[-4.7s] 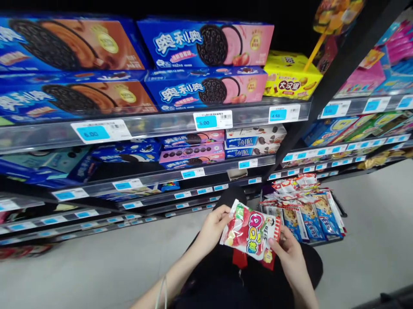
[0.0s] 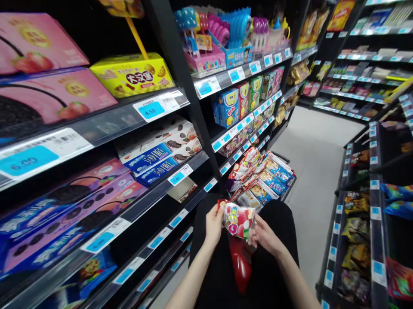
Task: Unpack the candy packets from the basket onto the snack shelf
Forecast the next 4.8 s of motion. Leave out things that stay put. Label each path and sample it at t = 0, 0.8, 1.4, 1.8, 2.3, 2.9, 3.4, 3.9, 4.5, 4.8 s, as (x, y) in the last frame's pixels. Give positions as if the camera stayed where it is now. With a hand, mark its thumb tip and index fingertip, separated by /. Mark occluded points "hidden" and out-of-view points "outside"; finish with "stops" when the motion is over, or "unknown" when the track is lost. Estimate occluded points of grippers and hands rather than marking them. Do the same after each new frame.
red and white QQ candy packet: (237, 220) (241, 211) (240, 206) (252, 208) (248, 209) (247, 211) (249, 214) (249, 204) (246, 204) (245, 207)
left hand: (224, 206)/(226, 205) (238, 216)/(236, 203) (242, 213)/(240, 200) (237, 211)/(241, 200) (242, 212)/(241, 203) (239, 207)/(240, 210) (238, 206)/(238, 206) (239, 207)/(242, 205) (234, 203)/(236, 211) (231, 200)/(238, 205)
right hand: (253, 224)/(247, 215) (250, 213)/(251, 202) (253, 205)/(255, 206) (261, 207)/(263, 198) (257, 212)/(258, 201) (256, 207)/(257, 209) (259, 209)/(264, 209) (265, 208)/(264, 204) (257, 206)/(257, 210) (266, 203)/(259, 206)

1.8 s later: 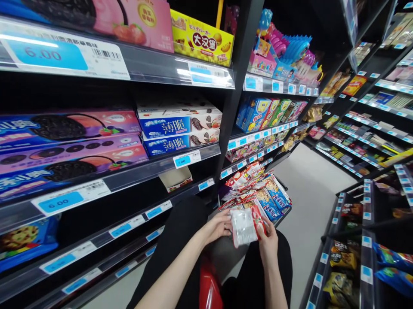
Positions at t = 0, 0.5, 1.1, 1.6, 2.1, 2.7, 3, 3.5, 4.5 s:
red and white QQ candy packet: (248, 224) (243, 223) (241, 226) (243, 229) (246, 218) (242, 218) (240, 220) (242, 224) (241, 223)
left hand: (233, 222)/(238, 211) (236, 224)/(237, 214) (233, 218)/(233, 222) (234, 216)/(232, 217) (235, 217)/(238, 217) (228, 212)/(228, 221) (228, 206)/(232, 215) (231, 216)/(229, 204) (231, 216)/(226, 213)
right hand: (258, 225)/(261, 217) (253, 230)/(255, 218) (253, 224)/(252, 228) (257, 227)/(261, 230) (263, 228)/(262, 223) (254, 223)/(251, 229) (266, 223)/(255, 224) stops

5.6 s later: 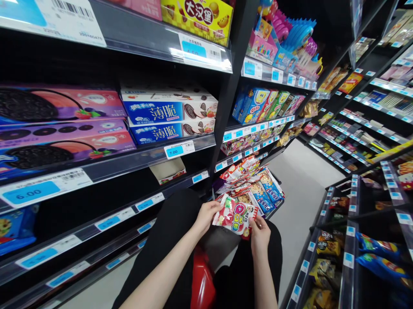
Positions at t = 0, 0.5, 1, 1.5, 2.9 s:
left hand: (224, 208)/(222, 210) (221, 213)/(225, 207) (223, 208)/(218, 215) (224, 208)/(221, 212) (234, 229)/(235, 220)
right hand: (250, 218)/(253, 214) (252, 221)/(252, 215) (252, 218)/(252, 222) (250, 219)/(251, 220) (239, 220)/(239, 214)

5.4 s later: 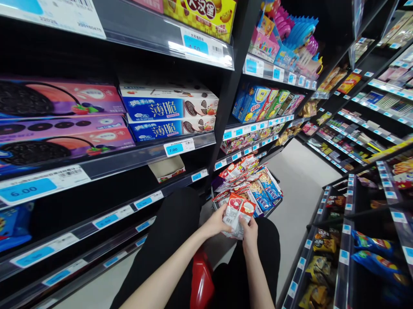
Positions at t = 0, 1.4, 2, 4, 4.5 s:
red and white QQ candy packet: (237, 216) (245, 237) (237, 214) (239, 200) hidden
left hand: (232, 232)/(235, 209) (241, 242)/(246, 246) (238, 223)/(236, 214) unknown
right hand: (240, 216)/(242, 211) (261, 218)/(254, 215) (252, 216)/(242, 209) (230, 208)/(234, 204) (222, 217)/(221, 218)

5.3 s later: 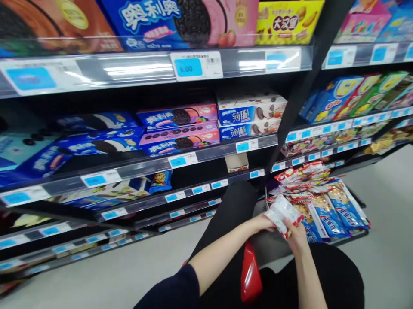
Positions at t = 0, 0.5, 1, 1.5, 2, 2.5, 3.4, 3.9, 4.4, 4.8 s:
red and white QQ candy packet: (284, 215) (288, 216) (291, 231) (292, 218) (295, 220) (296, 219) (291, 216) (291, 215) stops
left hand: (285, 222)/(285, 222) (286, 215)/(283, 206) (289, 219)/(299, 246) (291, 229)/(287, 211) (290, 237)/(289, 214) (293, 228)/(292, 215) (285, 212)/(278, 204) (283, 205)/(276, 200) (280, 204)/(272, 197) (280, 204)/(272, 197)
right hand: (285, 218)/(286, 210) (293, 218)/(298, 212) (306, 219)/(302, 216) (311, 217)/(306, 208) (306, 213)/(305, 211) (309, 212)/(306, 210) (304, 214)/(301, 210) (306, 211)/(302, 208) stops

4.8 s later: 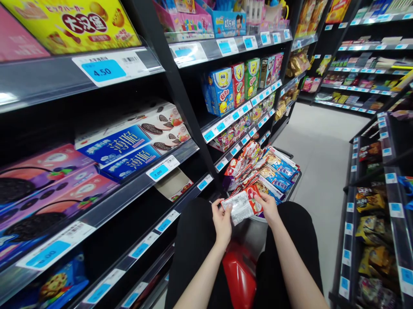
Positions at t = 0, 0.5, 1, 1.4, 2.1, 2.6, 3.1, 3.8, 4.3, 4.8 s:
left hand: (231, 204)/(223, 202) (228, 203)/(223, 209) (228, 204)/(224, 213) (230, 203)/(224, 205) (235, 207)/(236, 203) (232, 205)/(233, 211) (233, 206)/(233, 208) (231, 215)/(237, 203) (234, 205)/(232, 214) (231, 203)/(229, 214)
right hand: (254, 195)/(252, 195) (254, 197)/(251, 195) (255, 195)/(253, 193) (255, 196)/(255, 190) (255, 205)/(253, 198) (253, 202)/(252, 204) (253, 201)/(255, 206) (261, 202)/(257, 201) (257, 196)/(256, 199) (258, 198)/(258, 202)

